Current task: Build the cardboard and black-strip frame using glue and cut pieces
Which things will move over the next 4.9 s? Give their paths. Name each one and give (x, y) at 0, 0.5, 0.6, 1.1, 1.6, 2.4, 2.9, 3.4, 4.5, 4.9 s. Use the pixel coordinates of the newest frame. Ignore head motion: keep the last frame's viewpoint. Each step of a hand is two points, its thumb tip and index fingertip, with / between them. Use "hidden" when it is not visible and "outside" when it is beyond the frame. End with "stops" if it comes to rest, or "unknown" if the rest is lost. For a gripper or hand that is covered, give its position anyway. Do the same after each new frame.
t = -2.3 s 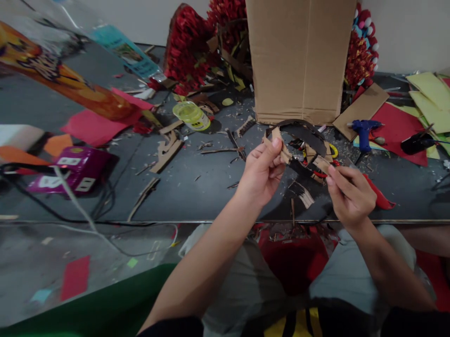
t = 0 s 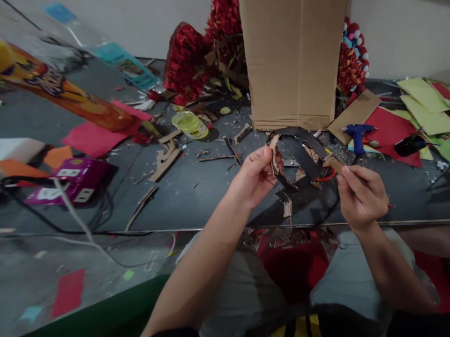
cardboard and black-strip frame: (295, 161) (296, 163) (295, 163) (292, 154) (300, 163) (298, 164) (292, 158) (297, 161) (305, 158) (299, 158)
short brown cardboard strip: (335, 165) (333, 169) (332, 169) (345, 167) (342, 168) (343, 173) (345, 171) (345, 173) (357, 166) (338, 166)
left hand: (275, 140)/(271, 159) (278, 141)/(270, 164) (278, 142)/(270, 164) (271, 139)/(263, 160) (277, 178)/(269, 182) (269, 178)/(264, 180) (261, 166)/(258, 172) (269, 173)/(265, 176) (283, 176)/(276, 176) (277, 174)/(268, 177)
right hand: (339, 178)/(340, 169) (337, 182)/(342, 175) (336, 182)/(337, 176) (344, 180)/(356, 170) (353, 175)/(344, 162) (347, 186)/(356, 170) (349, 184)/(357, 169) (348, 185)/(350, 168) (358, 181)/(372, 164) (342, 181)/(347, 165)

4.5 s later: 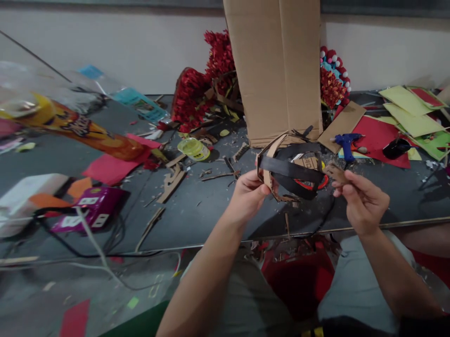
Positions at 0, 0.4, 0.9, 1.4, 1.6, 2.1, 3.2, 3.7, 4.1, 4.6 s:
short brown cardboard strip: (336, 173) (322, 175) (332, 176) (329, 178) (330, 177) (327, 176) (332, 175) (331, 174) (327, 175) (328, 172)
left hand: (269, 189)/(267, 189) (262, 188)/(259, 190) (262, 189)/(259, 192) (263, 191)/(261, 192) (264, 191)/(266, 187) (263, 189)/(262, 189) (266, 190)/(261, 192) (268, 190)/(264, 193) (268, 191)/(268, 186) (269, 189)/(265, 190)
right hand: (341, 186)/(347, 171) (328, 187)/(328, 173) (343, 188)/(341, 175) (338, 189)/(333, 176) (337, 191)/(339, 177) (335, 190)/(338, 175) (338, 186)/(337, 170) (338, 184)/(334, 168) (331, 188)/(331, 171) (335, 183)/(329, 168)

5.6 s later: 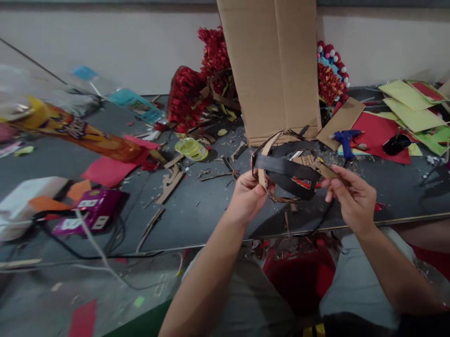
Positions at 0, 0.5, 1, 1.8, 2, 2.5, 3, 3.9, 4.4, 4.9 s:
cardboard and black-strip frame: (285, 168) (282, 165) (282, 165) (279, 162) (280, 162) (280, 159) (279, 159) (278, 167) (276, 163) (291, 179)
short brown cardboard strip: (326, 171) (323, 178) (313, 186) (308, 184) (312, 183) (313, 182) (319, 176) (307, 190) (340, 166) (335, 174)
left hand: (263, 189)/(264, 188) (259, 175)/(255, 184) (252, 180)/(258, 188) (260, 174)/(257, 181) (260, 175)/(259, 181) (255, 178)/(259, 182) (258, 172)/(257, 181) (246, 158)/(254, 176) (256, 188)/(259, 185) (282, 206)/(277, 211)
right hand: (333, 183)/(332, 167) (331, 190)/(332, 174) (317, 202)/(322, 183) (314, 204)/(315, 188) (318, 201)/(316, 180) (318, 199)/(317, 178) (323, 192)/(326, 173) (321, 201)/(318, 193) (349, 176)/(345, 164) (349, 177)/(346, 173)

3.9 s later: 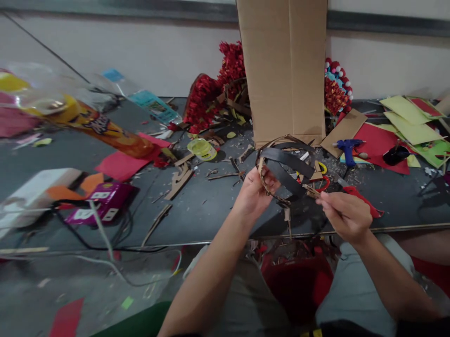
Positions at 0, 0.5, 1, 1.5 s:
cardboard and black-strip frame: (286, 169) (285, 165) (298, 182) (295, 203)
short brown cardboard strip: (313, 192) (343, 172) (338, 179) (350, 174)
left hand: (259, 160)/(264, 177) (267, 187)/(267, 186) (290, 205)/(283, 210) (271, 227)/(267, 228)
right hand: (325, 204)/(324, 194) (351, 181)/(348, 170) (352, 182)/(348, 179) (363, 174)/(362, 174)

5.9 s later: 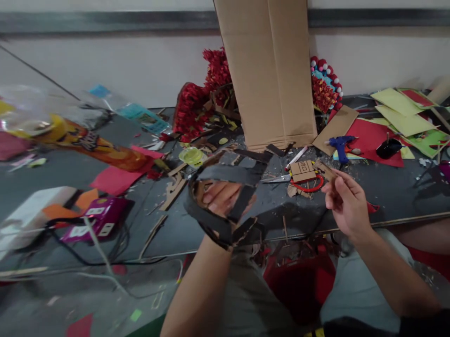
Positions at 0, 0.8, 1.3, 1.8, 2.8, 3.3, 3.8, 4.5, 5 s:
cardboard and black-strip frame: (226, 197) (220, 198) (267, 196) (263, 184) (258, 166) stops
short brown cardboard strip: (326, 171) (324, 175) (324, 171) (341, 159) (289, 203) (292, 194) (297, 193) (294, 201) (303, 212)
left hand: (207, 181)/(210, 200) (218, 177)/(218, 198) (236, 198)/(235, 210) unknown
right hand: (336, 181)/(327, 174) (330, 181)/(323, 174) (335, 180)/(329, 174) (349, 167)/(344, 163) (311, 207)/(295, 205) (316, 198)/(301, 198) (319, 193)/(304, 193) (317, 215)/(305, 206) (312, 224)/(321, 236)

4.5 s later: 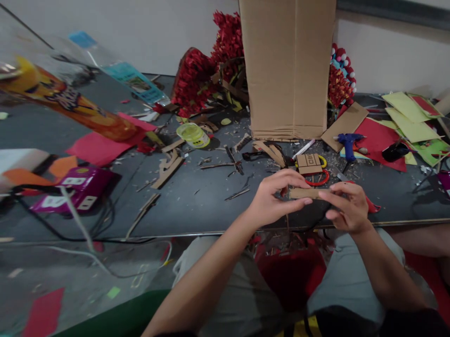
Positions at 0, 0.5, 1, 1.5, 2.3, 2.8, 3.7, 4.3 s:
short brown cardboard strip: (307, 194) (312, 205) (311, 201) (310, 201) (310, 201) (309, 198) (316, 204) (313, 205)
left hand: (312, 202)/(310, 191) (315, 210)/(319, 205) (313, 207)/(312, 202) (313, 206)/(311, 200) (310, 203)/(312, 199) (310, 202)/(309, 196) (317, 213)/(318, 203) (314, 209)/(317, 207)
right hand: (329, 210)/(318, 199) (322, 218)/(328, 231) (324, 211)/(327, 223) (321, 210)/(326, 221) (319, 206)/(322, 216) (320, 202)/(323, 212) (351, 199)/(359, 219) (325, 212)/(332, 227)

